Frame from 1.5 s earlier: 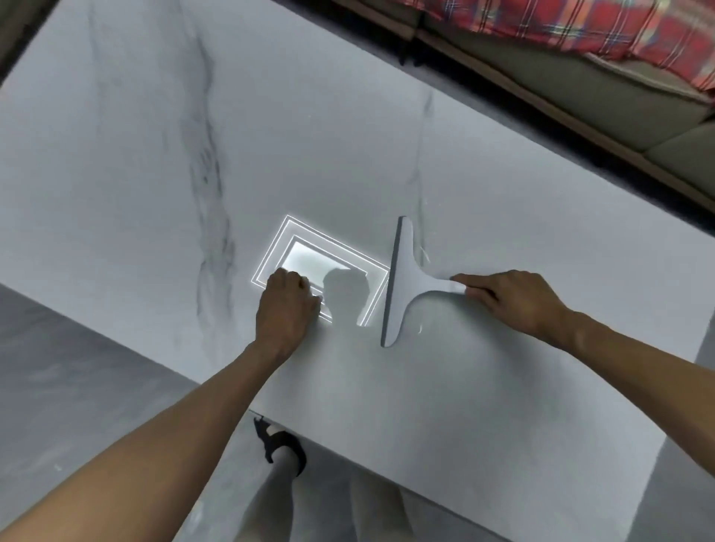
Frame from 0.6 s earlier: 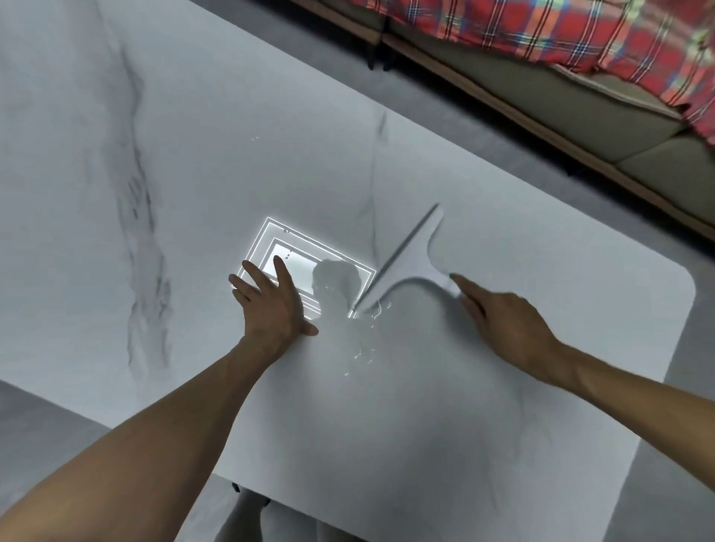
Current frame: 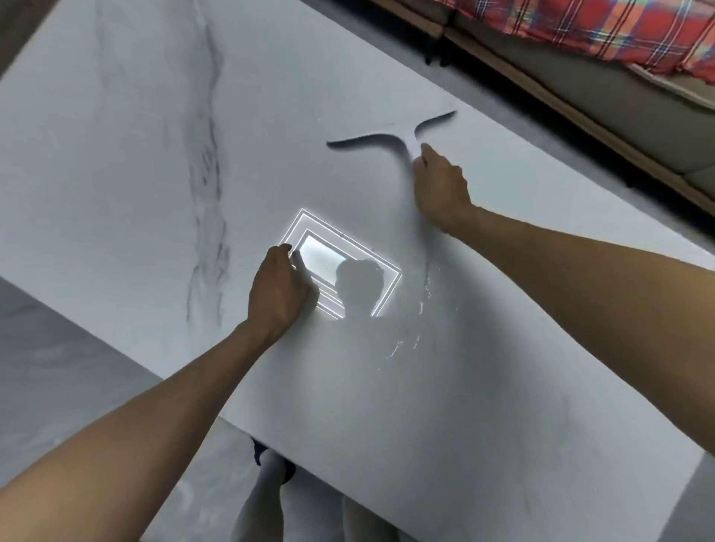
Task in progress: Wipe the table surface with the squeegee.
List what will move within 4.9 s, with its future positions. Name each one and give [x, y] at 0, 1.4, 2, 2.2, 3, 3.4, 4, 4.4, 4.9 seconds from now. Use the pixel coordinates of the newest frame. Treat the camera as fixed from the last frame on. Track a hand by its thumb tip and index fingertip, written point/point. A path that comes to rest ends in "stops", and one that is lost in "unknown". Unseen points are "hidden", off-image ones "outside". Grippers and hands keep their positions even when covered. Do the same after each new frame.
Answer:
white squeegee: [404, 131] [586, 280] [586, 293] [597, 299] [537, 350] [548, 238] [480, 398] [371, 442] [395, 458]
left hand: [298, 263]/[294, 256] [404, 286]/[382, 222] [402, 287]/[382, 224] [402, 287]/[382, 226] [329, 311]/[328, 314] [315, 335]/[317, 317] [274, 416]/[279, 381] [262, 416]/[278, 388] [289, 461]/[304, 415]
right hand: [426, 164]/[423, 159] [625, 325]/[614, 305] [596, 349]/[601, 326] [613, 344]/[610, 321] [597, 398]/[579, 367] [559, 266]/[539, 255] [530, 447]/[520, 414] [427, 464]/[411, 431] [464, 481]/[445, 452]

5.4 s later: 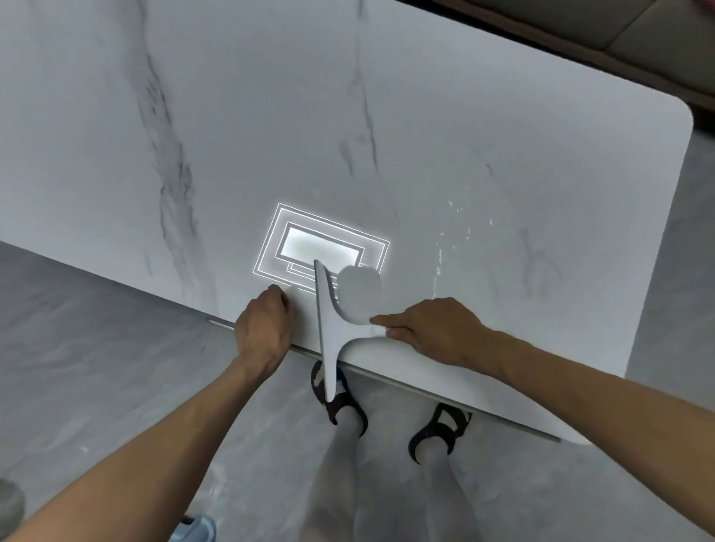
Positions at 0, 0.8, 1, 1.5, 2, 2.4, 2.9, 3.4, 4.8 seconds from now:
white squeegee: [343, 332] [401, 370] [410, 377] [543, 317] [482, 372] [546, 317] [395, 350] [550, 254] [570, 104]
left hand: [281, 304]/[281, 305] [322, 328]/[322, 303] [341, 333]/[340, 314] [414, 349]/[394, 311] [401, 343]/[383, 320] [396, 322]/[396, 348] [342, 344]/[323, 317] [409, 315]/[396, 293] [433, 213]/[424, 184]
right hand: [389, 327]/[371, 313] [449, 358]/[427, 347] [450, 362]/[429, 353] [593, 298]/[566, 294] [518, 346]/[493, 344] [599, 293]/[569, 291] [436, 320]/[415, 318] [611, 246]/[585, 243] [629, 116]/[607, 112]

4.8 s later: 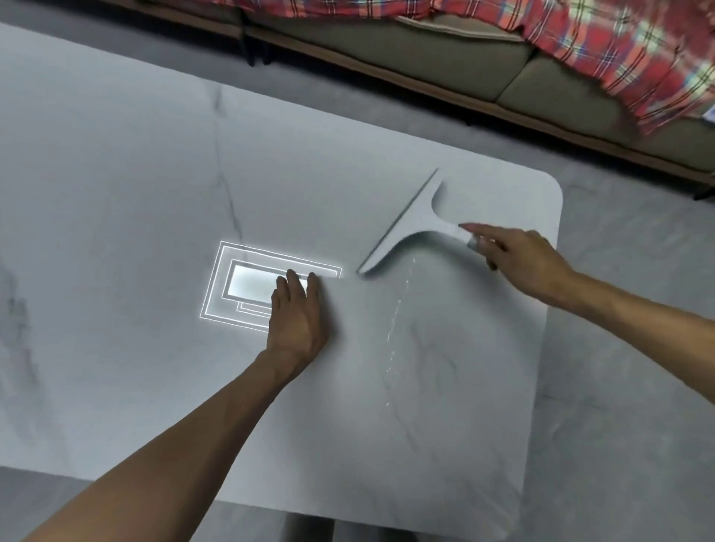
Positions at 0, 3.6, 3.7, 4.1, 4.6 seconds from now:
white squeegee: [423, 220] hidden [518, 232] [475, 337] [526, 293]

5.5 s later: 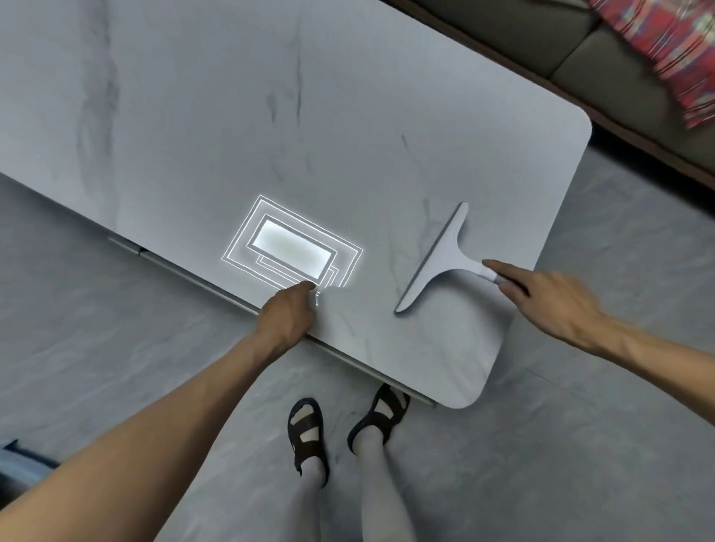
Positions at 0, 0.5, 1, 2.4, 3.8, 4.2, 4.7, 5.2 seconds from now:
white squeegee: [450, 258] [310, 308] [429, 331] [533, 343] [576, 301] [492, 316] [405, 276] [535, 254]
left hand: [299, 306]/[308, 285] [272, 318]/[270, 293] [321, 339]/[321, 316] [388, 336]/[377, 323] [439, 331]/[422, 306] [393, 296]/[377, 280] [345, 261]/[341, 250] [428, 270]/[414, 250]
right hand: [491, 275]/[477, 256] [358, 310]/[348, 301] [480, 340]/[464, 327] [576, 323]/[562, 322] [638, 300]/[617, 294] [535, 303]/[514, 299] [452, 264]/[436, 266] [596, 277]/[583, 273]

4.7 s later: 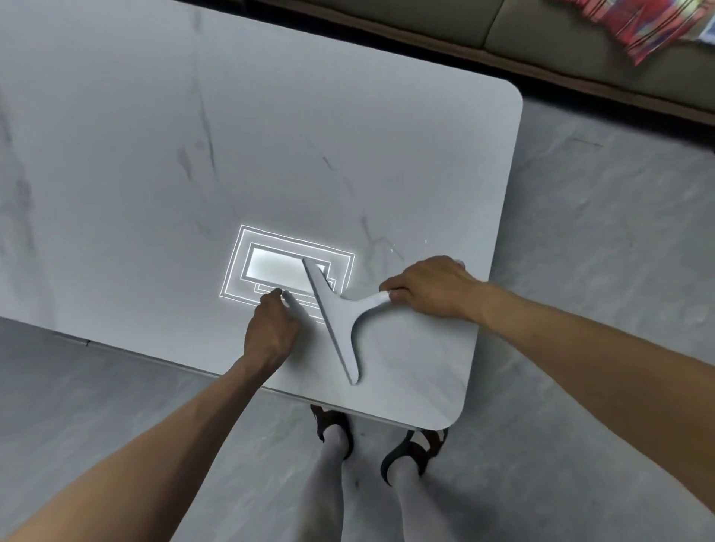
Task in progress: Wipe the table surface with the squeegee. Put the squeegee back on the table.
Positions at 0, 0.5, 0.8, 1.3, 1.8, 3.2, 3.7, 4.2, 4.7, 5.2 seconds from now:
white squeegee: [346, 312] [484, 252] [549, 222] [479, 136] [531, 290] [474, 295] [327, 346] [482, 247] [539, 272] [556, 246]
left hand: [284, 308]/[282, 294] [376, 294]/[361, 273] [387, 283]/[378, 292] [360, 283]/[343, 262] [365, 279]/[344, 269] [344, 289]/[339, 312] [272, 310]/[261, 289] [356, 297]/[361, 287] [366, 298]/[355, 287] [439, 400]/[386, 356]
right hand: [391, 289]/[379, 291] [550, 264]/[538, 260] [611, 248]/[604, 245] [476, 184]/[468, 163] [590, 314]/[575, 298] [537, 290]/[528, 287] [363, 317]/[366, 317] [535, 249]/[533, 257] [602, 271]/[597, 279] [615, 332]/[598, 380]

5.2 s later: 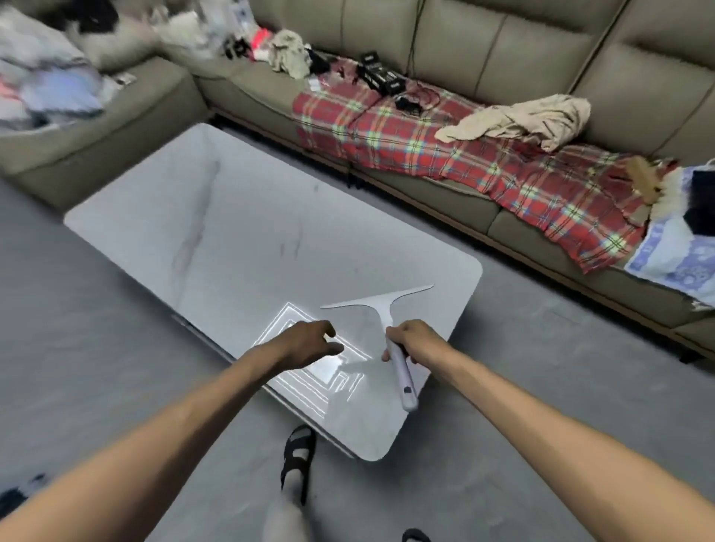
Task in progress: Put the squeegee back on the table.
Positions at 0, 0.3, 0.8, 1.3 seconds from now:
white squeegee: [382, 303] [326, 373] outside hidden
left hand: [341, 344]/[333, 336] [324, 485]/[317, 493] outside unknown
right hand: [395, 334]/[390, 350] [322, 426]/[322, 453] outside unknown

